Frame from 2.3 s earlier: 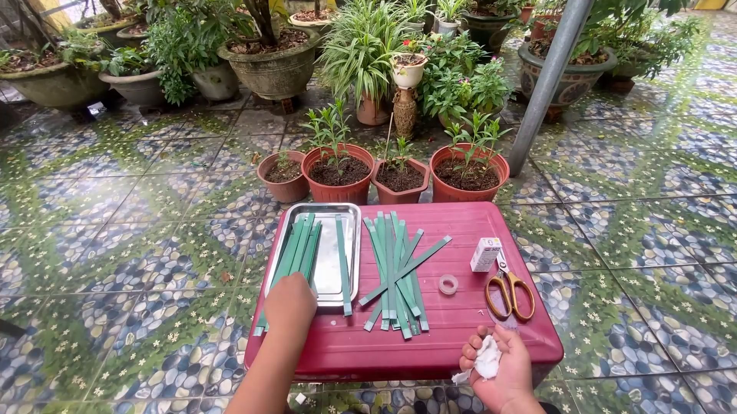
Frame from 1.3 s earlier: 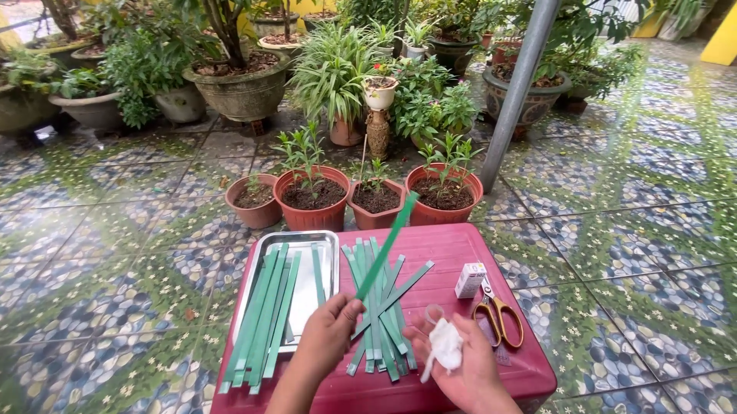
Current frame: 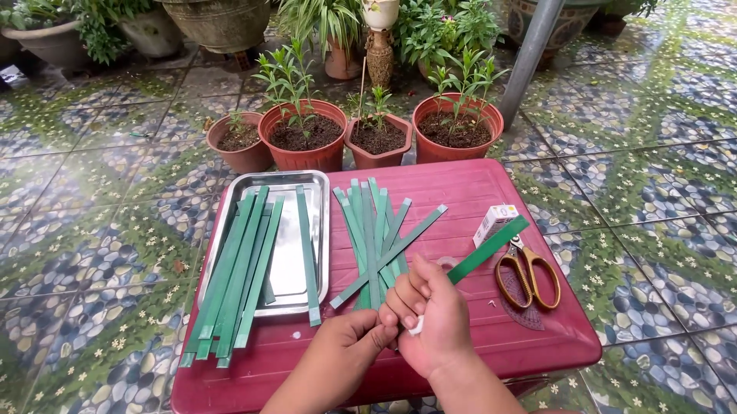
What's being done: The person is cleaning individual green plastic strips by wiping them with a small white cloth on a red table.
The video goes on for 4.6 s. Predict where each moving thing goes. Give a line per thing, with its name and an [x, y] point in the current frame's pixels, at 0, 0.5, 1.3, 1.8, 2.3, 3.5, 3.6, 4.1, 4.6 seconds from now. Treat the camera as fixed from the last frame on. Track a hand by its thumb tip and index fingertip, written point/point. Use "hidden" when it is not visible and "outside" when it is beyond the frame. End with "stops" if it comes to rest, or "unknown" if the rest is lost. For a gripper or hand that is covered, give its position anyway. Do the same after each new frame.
small white cloth: [416, 325] [426, 330] [483, 300] [435, 303] [436, 321] [464, 308] [501, 293] [490, 297] [430, 302]
green plastic strip: [455, 275] [467, 276] [471, 297] [455, 267] [462, 291] [469, 294] [468, 300] [474, 296] [448, 254]
left hand: [396, 323]/[391, 348] [401, 335]/[392, 357] [402, 339]/[403, 366] [385, 314]/[377, 352] [390, 335]/[375, 355] [395, 332]/[382, 356] [395, 334]/[386, 359] [399, 334]/[389, 355] [379, 314]/[387, 336]
right hand: [414, 258]/[427, 296] [429, 257]/[438, 303] [501, 236]/[506, 272] [443, 254]/[434, 268] [444, 257]/[456, 288] [480, 245]/[487, 280] [523, 233]/[531, 270] [511, 235]/[518, 268] [448, 251]/[428, 260]

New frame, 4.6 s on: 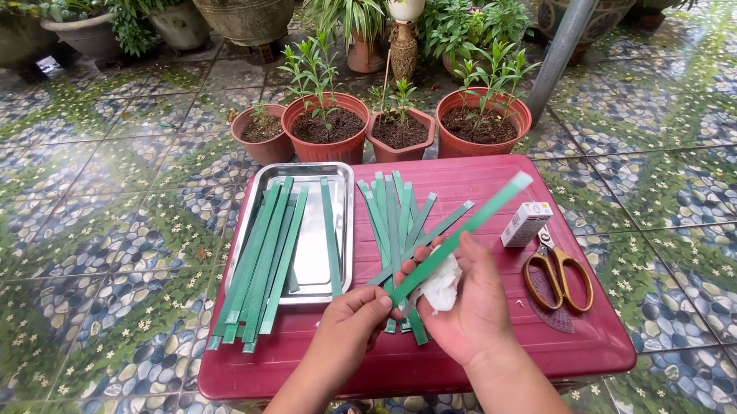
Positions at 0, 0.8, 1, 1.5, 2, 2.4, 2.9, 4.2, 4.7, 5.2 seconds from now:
small white cloth: [440, 285] [424, 289] [423, 307] [412, 302] [427, 311] [465, 296] [494, 296] [466, 307] [426, 331] [467, 312]
green plastic strip: [458, 238] [393, 286] [386, 310] [385, 264] [430, 289] [482, 274] [492, 282] stops
left hand: [388, 298]/[397, 319] [386, 300]/[390, 308] [345, 262]/[362, 265] [356, 274]/[352, 281] [398, 296]/[399, 304] [399, 299]/[409, 301] [403, 313]/[407, 340] [394, 307]/[395, 333] [403, 312]/[404, 339] [400, 309]/[404, 336]
right hand: [459, 234]/[438, 244] [392, 293]/[407, 303] [391, 323]/[408, 328] [425, 300]/[413, 262] [430, 253]/[420, 253] [509, 219]/[489, 259] [519, 227]/[525, 260] [483, 250]/[500, 276] [447, 270]/[455, 296] [490, 249]/[501, 277]

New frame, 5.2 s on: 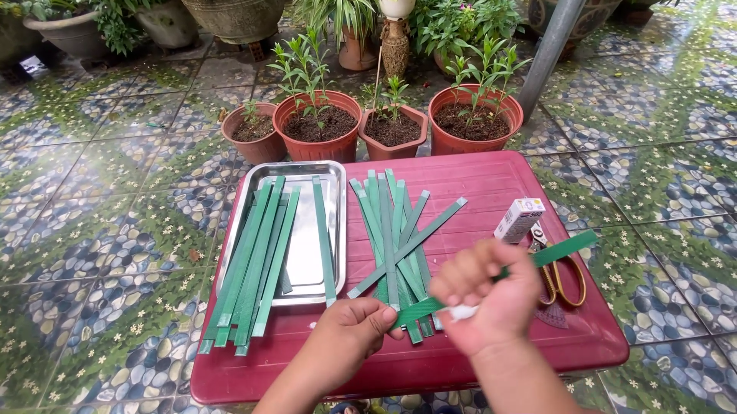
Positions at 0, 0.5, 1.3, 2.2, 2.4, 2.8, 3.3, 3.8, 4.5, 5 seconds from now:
small white cloth: [462, 312] [432, 310] [445, 315] [539, 278] [458, 313] [518, 286] [465, 276] [460, 281] [464, 281] [456, 280]
green plastic strip: [488, 279] [478, 271] [499, 273] [482, 282] [503, 271] [500, 279] [432, 215] [390, 248] stops
green plastic strip: [278, 262] [278, 262] [278, 262] [278, 262] [278, 262] [278, 262] [278, 262] [278, 262] [277, 255] [417, 233]
left hand: [394, 309]/[399, 337] [399, 314]/[396, 325] [415, 319]/[417, 315] [396, 308]/[395, 318] [412, 318]/[408, 337] [406, 314]/[400, 333] [372, 298]/[392, 295] [379, 301]/[375, 291] [261, 287]/[264, 267] [372, 297]/[379, 298]
right hand: [484, 247]/[495, 276] [449, 254]/[439, 270] [457, 251]/[462, 282] [569, 221]/[569, 249] [470, 249]/[478, 277] [543, 226]/[544, 253] [526, 229]/[480, 238] [491, 239]/[469, 241] [488, 241]/[469, 241] [483, 241]/[455, 241]

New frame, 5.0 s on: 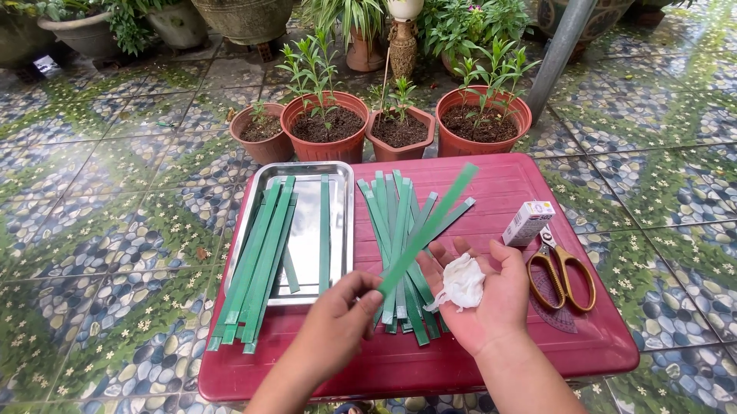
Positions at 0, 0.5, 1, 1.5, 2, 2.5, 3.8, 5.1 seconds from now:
small white cloth: [462, 282] [469, 302] [495, 295] [518, 287] [525, 284] [519, 285] [463, 310] [490, 302]
green plastic strip: [424, 235] [478, 283] [485, 290] [474, 299] [480, 293] [477, 293] [478, 282] [486, 289]
left hand: [377, 297]/[385, 299] [415, 324]/[423, 324] [416, 324]/[423, 337] [424, 333]/[426, 333] [422, 330]/[422, 320] [418, 331]/[423, 324] [411, 323]/[409, 359] [417, 331]/[411, 368]
right hand: [489, 243]/[462, 243] [476, 238]/[483, 271] [502, 235]/[508, 266] [527, 229]/[537, 259] [536, 227]/[544, 255] [527, 230]/[539, 258] [464, 252]/[479, 282] [497, 243]/[509, 276]

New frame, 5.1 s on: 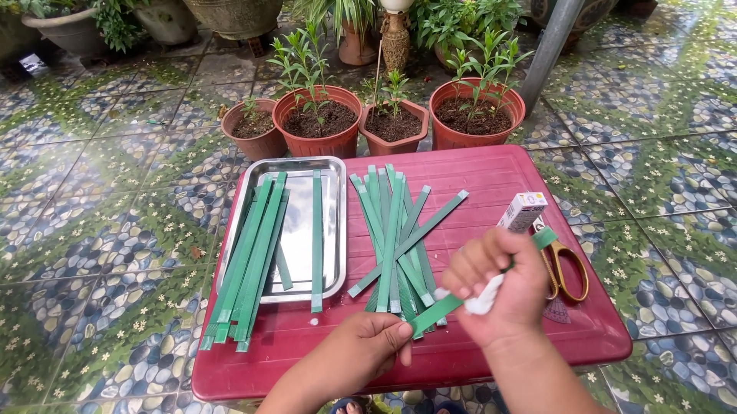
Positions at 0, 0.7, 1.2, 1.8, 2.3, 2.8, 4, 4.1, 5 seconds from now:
small white cloth: [484, 296] [423, 368] [412, 322] [451, 304] [492, 286] [443, 314] [438, 316] [480, 293] [427, 300]
green plastic strip: [479, 283] [397, 318] [390, 295] [468, 278] [486, 273] [488, 263] [487, 263] [489, 269] [466, 236]
left hand: [411, 326]/[405, 364] [381, 291]/[392, 289] [300, 253]/[309, 261] [380, 289]/[395, 288] [403, 326]/[395, 360] [410, 326]/[394, 356] [403, 323]/[378, 354] [404, 324]/[381, 356] [384, 293]/[402, 325]
right hand: [490, 237]/[502, 269] [366, 326]/[396, 340] [419, 260]/[382, 277] [470, 230]/[464, 271] [503, 220]/[511, 259] [446, 245]/[456, 288] [443, 245]/[453, 287] [494, 227]/[500, 265] [436, 248]/[428, 260]

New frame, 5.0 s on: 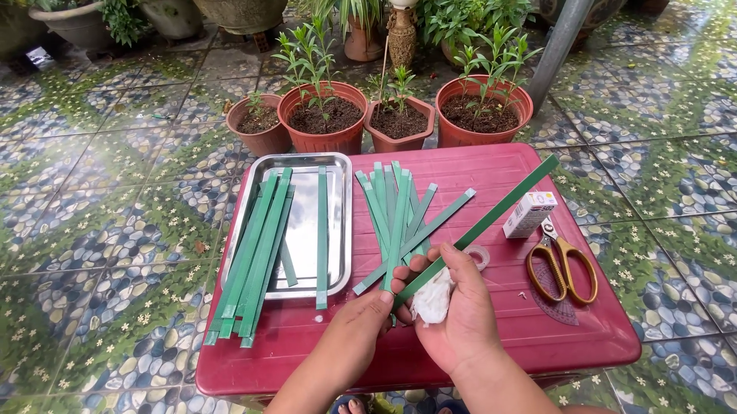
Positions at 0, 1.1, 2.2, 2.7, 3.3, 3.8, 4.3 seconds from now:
small white cloth: [432, 298] [443, 316] [440, 315] [476, 297] [457, 281] stops
green plastic strip: [472, 233] [507, 260] [504, 261] [506, 264] [396, 240] [417, 249] [417, 249]
left hand: [389, 290]/[406, 322] [413, 316]/[405, 335] [408, 312]/[402, 337] [409, 312]/[409, 337] [382, 294]/[397, 277] [285, 273]/[273, 254] [257, 277]/[255, 257]
right hand: [442, 245]/[434, 258] [448, 249]/[458, 290] [443, 247]/[458, 287] [489, 229]/[496, 269] [488, 232]/[460, 239] [478, 239]/[460, 240] [480, 240]/[463, 237]

